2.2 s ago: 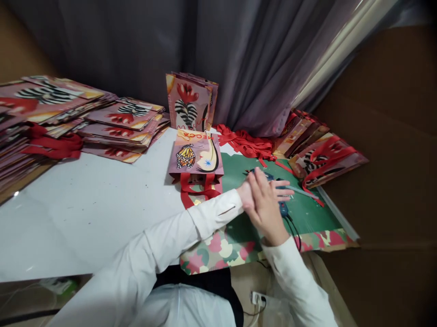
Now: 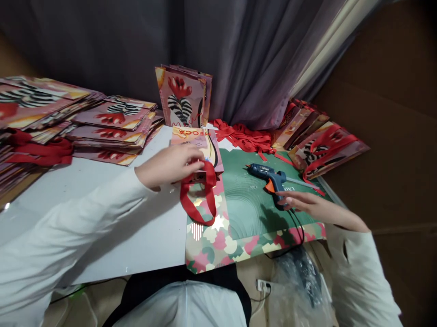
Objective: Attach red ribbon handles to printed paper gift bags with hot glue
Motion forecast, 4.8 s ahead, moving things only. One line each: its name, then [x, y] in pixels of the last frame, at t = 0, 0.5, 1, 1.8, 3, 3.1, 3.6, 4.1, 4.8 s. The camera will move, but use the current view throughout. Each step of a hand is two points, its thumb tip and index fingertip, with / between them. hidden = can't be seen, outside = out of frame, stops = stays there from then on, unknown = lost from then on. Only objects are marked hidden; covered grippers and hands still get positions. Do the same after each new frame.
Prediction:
left hand: [204, 163]/[203, 166] [200, 140]/[192, 135] [169, 131]/[168, 136] [192, 184]/[189, 186] [212, 168]/[204, 174] [212, 166]/[203, 173] [215, 165]/[203, 171] [212, 166]/[207, 172] [215, 166]/[207, 171]
right hand: [286, 201]/[275, 196] [277, 274]/[267, 278] [346, 247]/[317, 225] [208, 181]/[205, 181] [216, 175]/[215, 176] [215, 174]/[215, 175] [211, 171]/[212, 173] [213, 173]/[213, 175] [211, 172]/[209, 174]

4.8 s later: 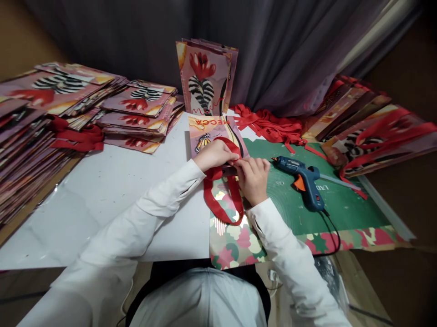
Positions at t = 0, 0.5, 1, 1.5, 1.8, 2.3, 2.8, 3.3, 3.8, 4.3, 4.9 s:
left hand: [240, 157]/[231, 162] [239, 158]/[233, 166] [241, 158]/[233, 164] [239, 156]/[233, 164] [239, 156]/[233, 163] [239, 152]/[231, 161] [243, 149]/[234, 159] [242, 151]/[233, 160] [234, 134]/[232, 135] [235, 129]/[231, 129] [240, 124]/[235, 135]
right hand: [236, 164]/[233, 165] [244, 167]/[239, 169] [237, 166]/[234, 165] [273, 164]/[266, 168] [263, 169]/[262, 165] [234, 159]/[238, 159] [239, 156]/[240, 159] [243, 156]/[240, 161] [251, 123]/[247, 137] [244, 127]/[244, 133] [242, 134]/[242, 141]

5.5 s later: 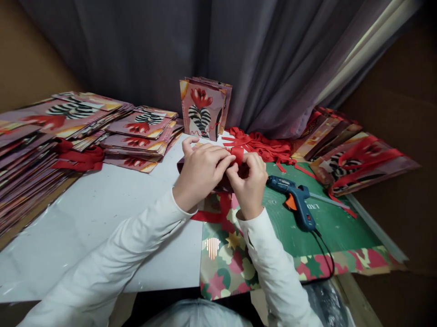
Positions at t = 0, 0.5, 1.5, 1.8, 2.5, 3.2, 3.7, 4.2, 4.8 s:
pink butterfly gift bag with red handles: [213, 167] [213, 166] [211, 166] [212, 164] [212, 166] [205, 164] [208, 169] [212, 174] [215, 154]
left hand: [232, 155]/[230, 167] [232, 155]/[231, 165] [232, 156]/[230, 165] [232, 157]/[229, 167] [226, 149]/[223, 164] [219, 139]/[214, 156] [281, 253]/[257, 240] [188, 206]/[203, 194] [199, 171]/[205, 172]
right hand: [236, 164]/[239, 169] [240, 168]/[237, 170] [233, 166]/[236, 169] [239, 166]/[234, 168] [237, 162]/[235, 164] [234, 163]/[228, 166] [238, 161]/[236, 165] [241, 174]/[239, 177] [243, 174]/[235, 167]

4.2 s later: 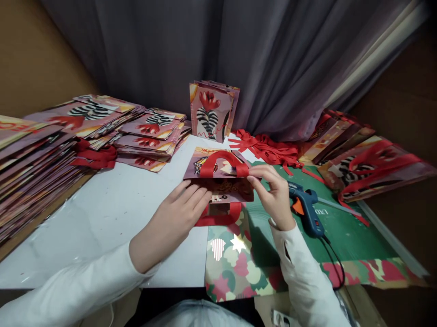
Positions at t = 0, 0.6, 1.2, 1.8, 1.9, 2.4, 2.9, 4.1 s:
pink butterfly gift bag with red handles: [220, 174] [223, 156] [221, 148] [222, 159] [222, 160] [225, 172] [226, 171] [227, 176]
left hand: [196, 205]/[211, 194] [208, 171]/[213, 172] [203, 157]/[203, 167] [212, 172]/[216, 174] [214, 174]/[215, 177] [212, 194]/[213, 195] [206, 190]/[211, 193] [210, 196]/[213, 200]
right hand: [250, 176]/[247, 178] [251, 175]/[243, 168] [246, 165]/[234, 160] [227, 174]/[228, 180] [226, 176]/[227, 184] [244, 195]/[238, 193] [246, 194]/[239, 191] [248, 199]/[241, 195]

